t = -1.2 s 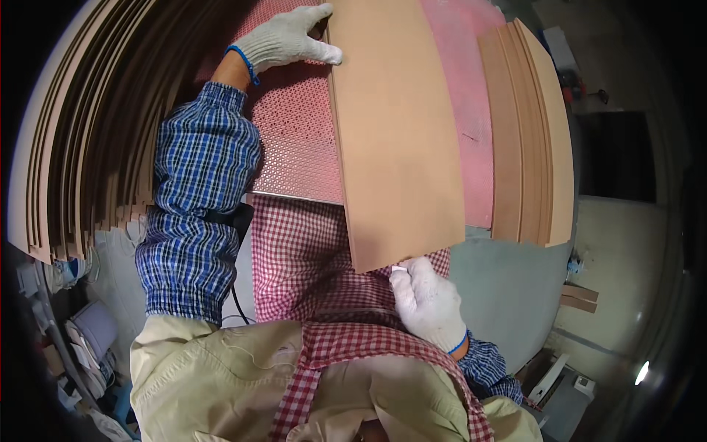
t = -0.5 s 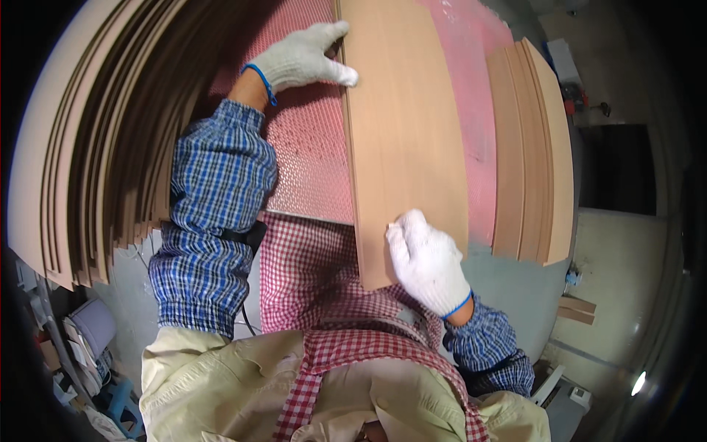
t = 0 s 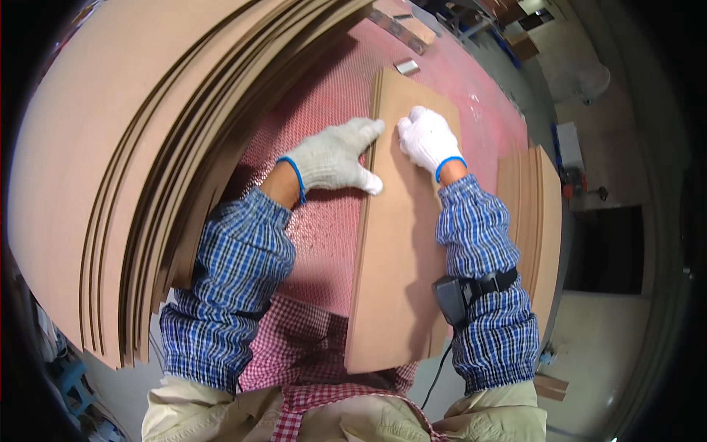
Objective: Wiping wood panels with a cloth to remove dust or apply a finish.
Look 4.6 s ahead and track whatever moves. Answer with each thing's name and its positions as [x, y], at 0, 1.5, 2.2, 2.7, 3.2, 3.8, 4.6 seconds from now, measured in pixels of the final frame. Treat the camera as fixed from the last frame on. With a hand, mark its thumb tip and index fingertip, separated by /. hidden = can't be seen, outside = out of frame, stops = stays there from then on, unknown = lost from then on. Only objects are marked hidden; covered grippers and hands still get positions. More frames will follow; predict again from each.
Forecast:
thin light-brown wood panel: [402, 208] [402, 208] [384, 216] [311, 125] [157, 8] [154, 55] [154, 55]
small white sanding pad: [402, 122] [415, 320] [400, 323] [434, 311] [431, 303] [431, 307] [423, 311]
left hand: [373, 186]/[374, 123] [314, 239]/[309, 229] [289, 272]/[284, 278] [83, 170]/[91, 169] unknown
right hand: [402, 121]/[409, 126] [408, 329]/[409, 329] [402, 330]/[402, 328] [437, 314]/[432, 314] [438, 304]/[428, 308] [433, 310]/[426, 310] [429, 312]/[421, 312]

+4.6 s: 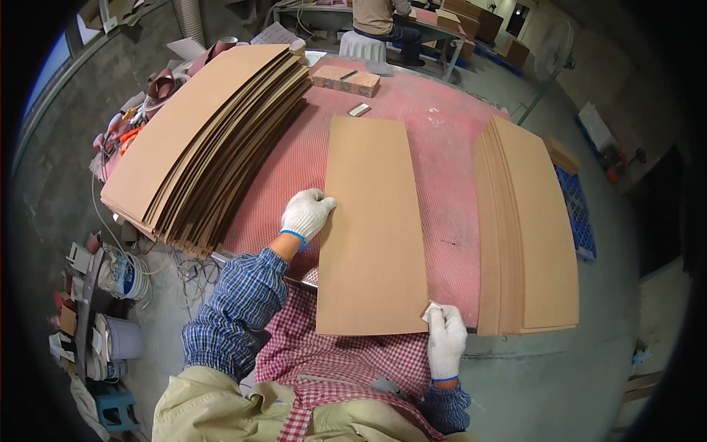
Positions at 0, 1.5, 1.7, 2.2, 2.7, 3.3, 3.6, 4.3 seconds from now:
small white sanding pad: [431, 312] [401, 300] [398, 300] [423, 306] [427, 332] [425, 331] [423, 275] [416, 140]
left hand: [332, 201]/[325, 204] [395, 297]/[387, 297] [392, 296]/[386, 296] [394, 299]/[392, 291] [329, 167]/[320, 151] [334, 162]/[332, 148] [332, 164]/[332, 150] [339, 175]/[340, 159]
right hand: [437, 310]/[432, 314] [401, 320]/[410, 303] [400, 315]/[404, 307] [418, 310]/[418, 309] [427, 331]/[430, 340] [425, 330]/[433, 338] [421, 272]/[433, 282] [413, 141]/[423, 144]

